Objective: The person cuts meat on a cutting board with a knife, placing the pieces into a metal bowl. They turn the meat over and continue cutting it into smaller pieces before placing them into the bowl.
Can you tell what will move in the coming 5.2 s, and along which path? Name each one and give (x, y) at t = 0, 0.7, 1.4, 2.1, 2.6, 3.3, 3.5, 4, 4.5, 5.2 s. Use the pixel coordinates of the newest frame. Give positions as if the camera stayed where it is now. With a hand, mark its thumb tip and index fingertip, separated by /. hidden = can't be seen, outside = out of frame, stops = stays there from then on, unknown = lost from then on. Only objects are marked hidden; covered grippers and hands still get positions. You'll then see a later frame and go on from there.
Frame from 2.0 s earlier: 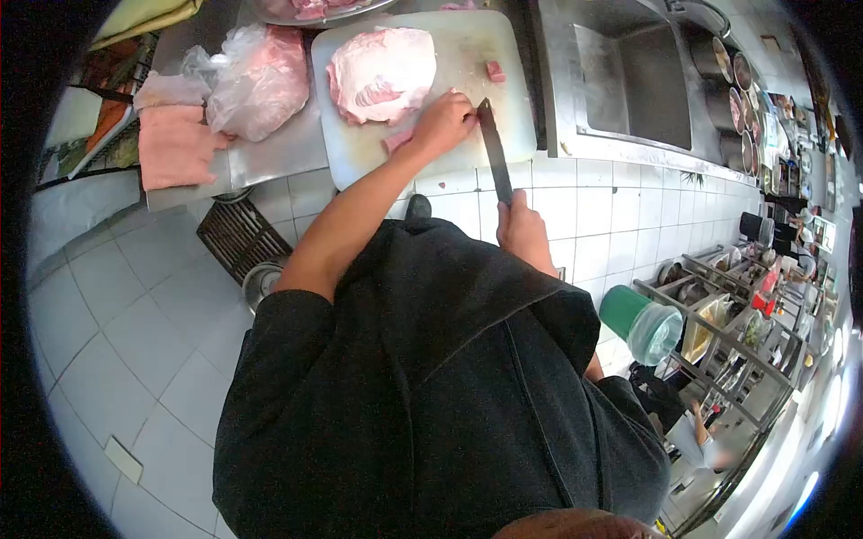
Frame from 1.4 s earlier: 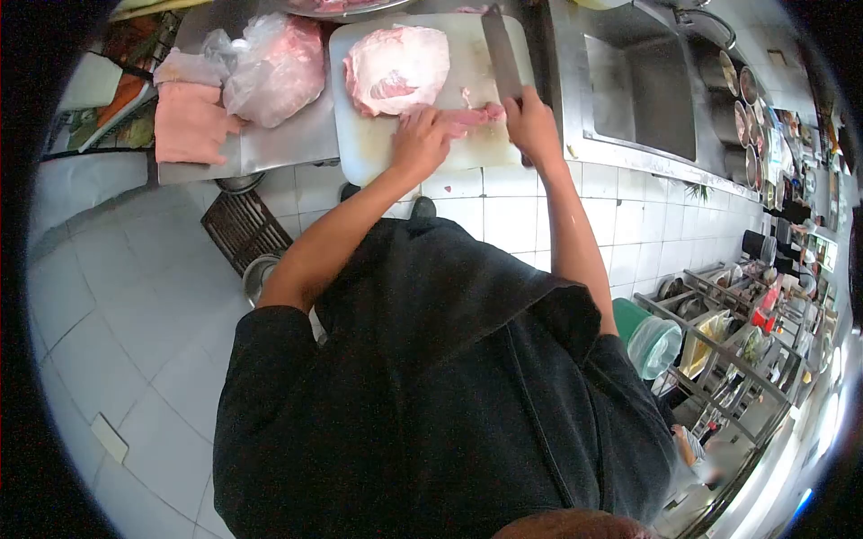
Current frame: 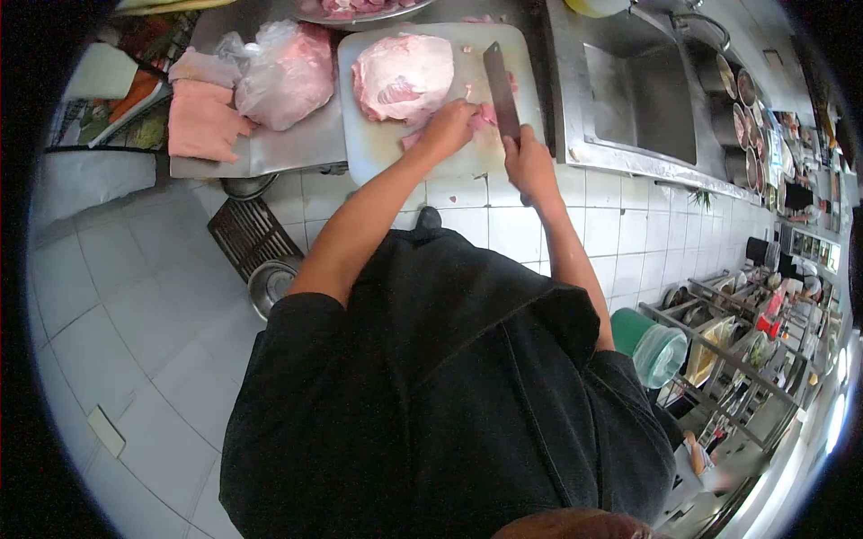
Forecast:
steel cleaver: (503, 101) (481, 134) (534, 118) (500, 91) (516, 78) (539, 173) (540, 171) (506, 143) (502, 66) (508, 164)
lean pork strip: (410, 140) (410, 140) (410, 140) (410, 140) (410, 140) (498, 117) (497, 131) (491, 131) (478, 135) (482, 133)
handful of pork cubes: hidden (493, 114) (497, 112) (466, 52) hidden hidden hidden hidden hidden hidden
left hand: (469, 124)/(477, 114) (466, 123)/(464, 120) (497, 123)/(489, 84) (474, 67)/(473, 52) (449, 97)/(449, 77) (500, 122)/(503, 110) (486, 136)/(491, 125) (488, 134)/(495, 131) (476, 139)/(481, 127) (479, 137)/(480, 128)
right hand: (507, 138)/(518, 139) (487, 181)/(498, 178) (529, 147)/(530, 155) (493, 121)/(494, 129) (506, 111)/(509, 120) (534, 215)/(539, 219) (538, 220)/(544, 224) (505, 186)/(514, 187) (503, 98)/(513, 102) (514, 210)/(524, 212)

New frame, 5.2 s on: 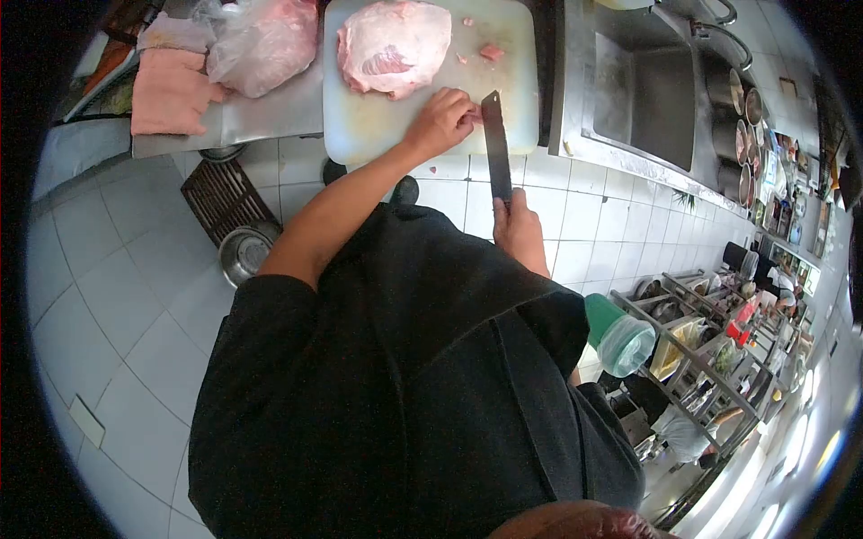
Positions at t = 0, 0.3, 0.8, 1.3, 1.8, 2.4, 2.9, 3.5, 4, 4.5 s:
steel cleaver: (498, 154) (485, 102) (501, 89) (488, 155) (482, 62) (479, 107) (477, 151) (507, 58) (526, 99) (521, 163)
lean pork strip: (473, 116) (471, 115) (461, 117) (458, 120) (458, 126) (457, 120) (451, 119) (444, 113) hidden hidden
left hand: (469, 120)/(472, 110) (468, 120)/(473, 112) (448, 124)/(453, 106) (459, 122)/(460, 112) (458, 123)/(467, 112) (451, 126)/(454, 111) (454, 119)/(452, 112) (449, 114)/(442, 106) (483, 104)/(484, 71) (488, 75)/(496, 63)
right hand: (498, 203)/(509, 206) (481, 144)/(494, 142) (499, 133)/(508, 132) (490, 205)/(504, 205) (481, 97)/(494, 96) (479, 153)/(490, 152) (480, 202)/(493, 201) (505, 94)/(509, 105) (526, 127)/(521, 138) (514, 198)/(506, 205)

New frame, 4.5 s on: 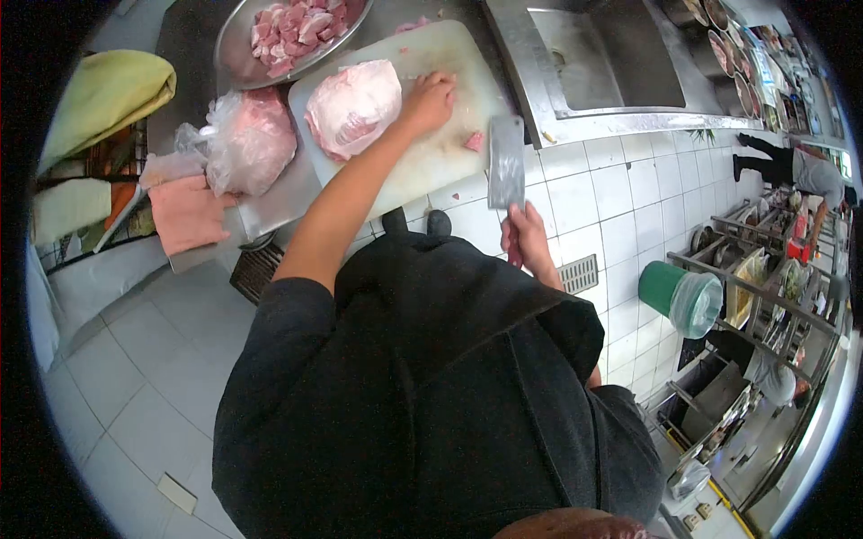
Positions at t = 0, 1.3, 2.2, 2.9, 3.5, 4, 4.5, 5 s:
steel cleaver: (507, 170) (462, 129) (480, 131) (478, 136) (434, 101) (421, 73) (425, 82) (429, 96)
large fatty pork chunk: (353, 109) (360, 108) (391, 118) (393, 104) (388, 108) stops
left hand: (449, 100)/(452, 86) (355, 104)/(325, 70) (393, 108)/(386, 94) (385, 70)/(372, 67) (414, 79)/(414, 68) (414, 79)/(413, 76) (413, 77)/(413, 69) (406, 71)/(405, 65)
right hand: (512, 205)/(508, 213) (461, 172)/(468, 173) (491, 191)/(494, 187) (483, 188)/(488, 191) (435, 146)/(446, 155) (418, 104)/(427, 114) (422, 120)/(432, 129) (422, 137)/(433, 142)

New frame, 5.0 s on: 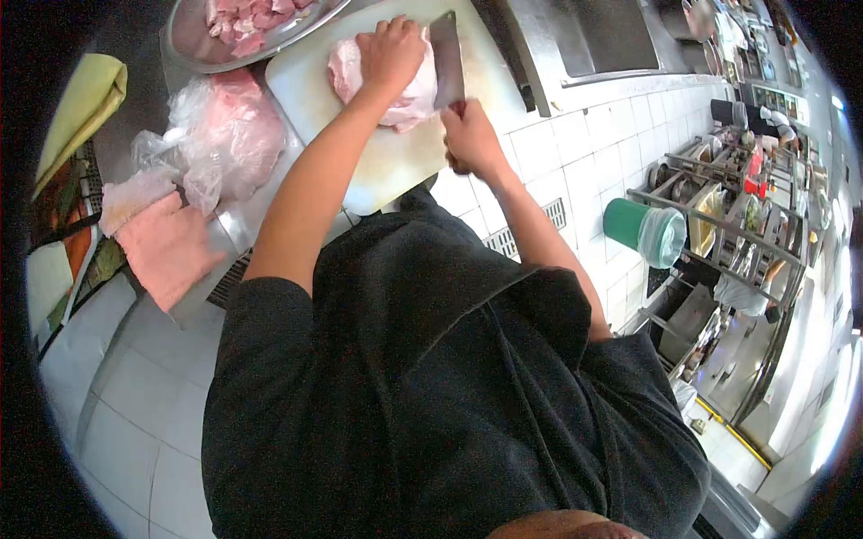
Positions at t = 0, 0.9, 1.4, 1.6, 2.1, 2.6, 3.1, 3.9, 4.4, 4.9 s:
steel cleaver: (448, 67) (436, 45) (456, 158) (470, 162) (510, 132) (527, 112) (483, 101) (441, 28) (528, 99) (525, 138)
thick pork slice: hidden (454, 73) (454, 73) (454, 73) (452, 75) (468, 84) (457, 87) (447, 88) (445, 108) (445, 92)
left hand: (414, 39)/(410, 31) (402, 33)/(397, 20) (377, 35)/(366, 22) (354, 36)/(346, 21) (472, 117)/(452, 83) (463, 91)/(457, 80) (450, 77)/(446, 74) (444, 92)/(446, 78) (442, 111)/(451, 96) (461, 88)/(476, 69)
right hand: (445, 111)/(453, 115) (431, 94)/(446, 97) (472, 215)/(484, 206) (491, 219)/(500, 213) (517, 179)/(520, 182) (541, 160)/(544, 162) (499, 148)/(508, 150) (453, 68)/(468, 68) (532, 149)/(532, 159) (533, 183)/(533, 187)

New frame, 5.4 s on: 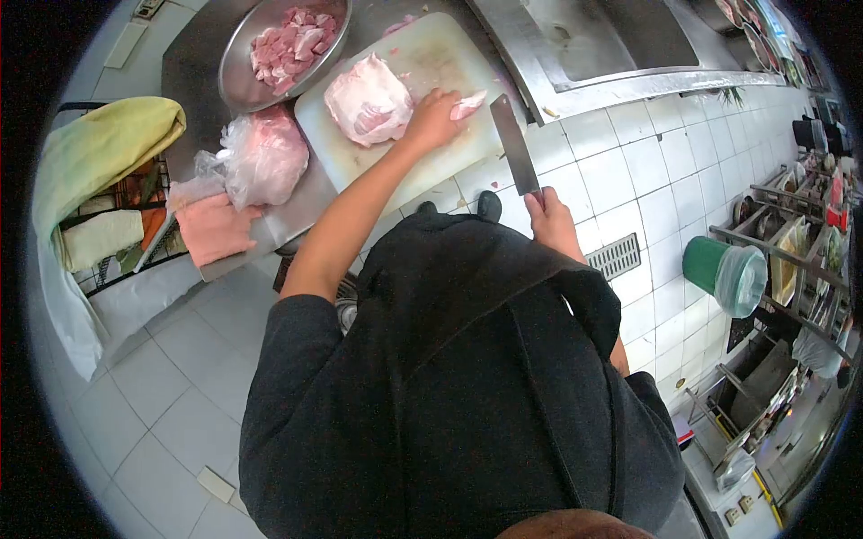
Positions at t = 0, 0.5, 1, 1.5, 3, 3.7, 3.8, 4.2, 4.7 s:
steel cleaver: (516, 151) (493, 136) (443, 59) (489, 107) (476, 121) (465, 138) (456, 122) (443, 63) (517, 135)
fat-edged pork strip: (465, 106) (460, 116) (455, 117) (466, 116) (457, 128) (451, 130) (449, 123) (443, 132) hidden
left hand: (460, 121)/(455, 95) (461, 122)/(459, 111) (460, 126)/(462, 116) (465, 126)/(463, 115) (455, 138)/(453, 128) (451, 136)/(452, 132) (450, 137)/(451, 132) (449, 137)/(448, 133) (464, 112)/(466, 72)
right hand: (529, 196)/(538, 202) (513, 184)/(527, 186) (458, 92)/(475, 90) (511, 154)/(526, 157) (498, 169)/(514, 171) (481, 181)/(497, 182) (469, 165)/(485, 165) (459, 97)/(475, 102) (525, 184)/(530, 188)

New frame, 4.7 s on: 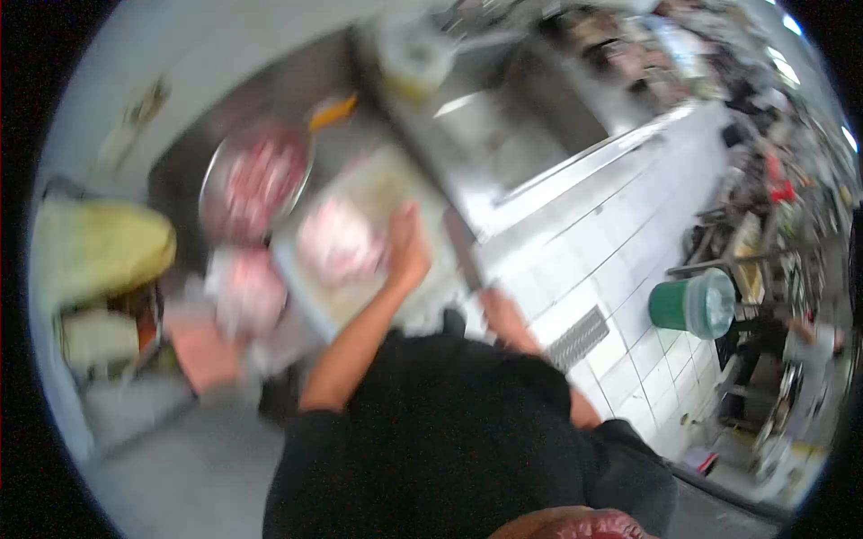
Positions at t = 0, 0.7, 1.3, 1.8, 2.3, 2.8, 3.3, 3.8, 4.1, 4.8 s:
steel cleaver: (464, 253) (466, 255) (458, 258) (460, 256) (460, 255) (461, 256) (450, 274) (407, 211) (405, 204) (415, 253)
thick pork slice: (379, 252) (379, 252) (379, 252) (379, 252) (397, 222) (427, 248) (424, 254) (420, 257) (407, 262) (412, 258)
handful of pork cubes: (409, 216) (405, 208) (297, 176) hidden hidden hidden hidden hidden hidden hidden
left hand: (417, 241)/(414, 206) (408, 217)/(408, 214) (309, 165)/(306, 162) (380, 254)/(390, 248) (399, 225)/(398, 221) (424, 262)/(426, 239) (424, 254)/(420, 247) (424, 261)/(422, 247) (411, 277)/(405, 268) (414, 265)/(410, 259)
right hand: (478, 295)/(483, 297) (472, 296)/(481, 294) (464, 296)/(474, 300) (467, 294)/(478, 296) (469, 295)/(476, 300) (471, 293)/(478, 298) (472, 313)/(483, 313) (419, 244)/(434, 239) (423, 239)/(439, 239) (434, 289)/(446, 284)

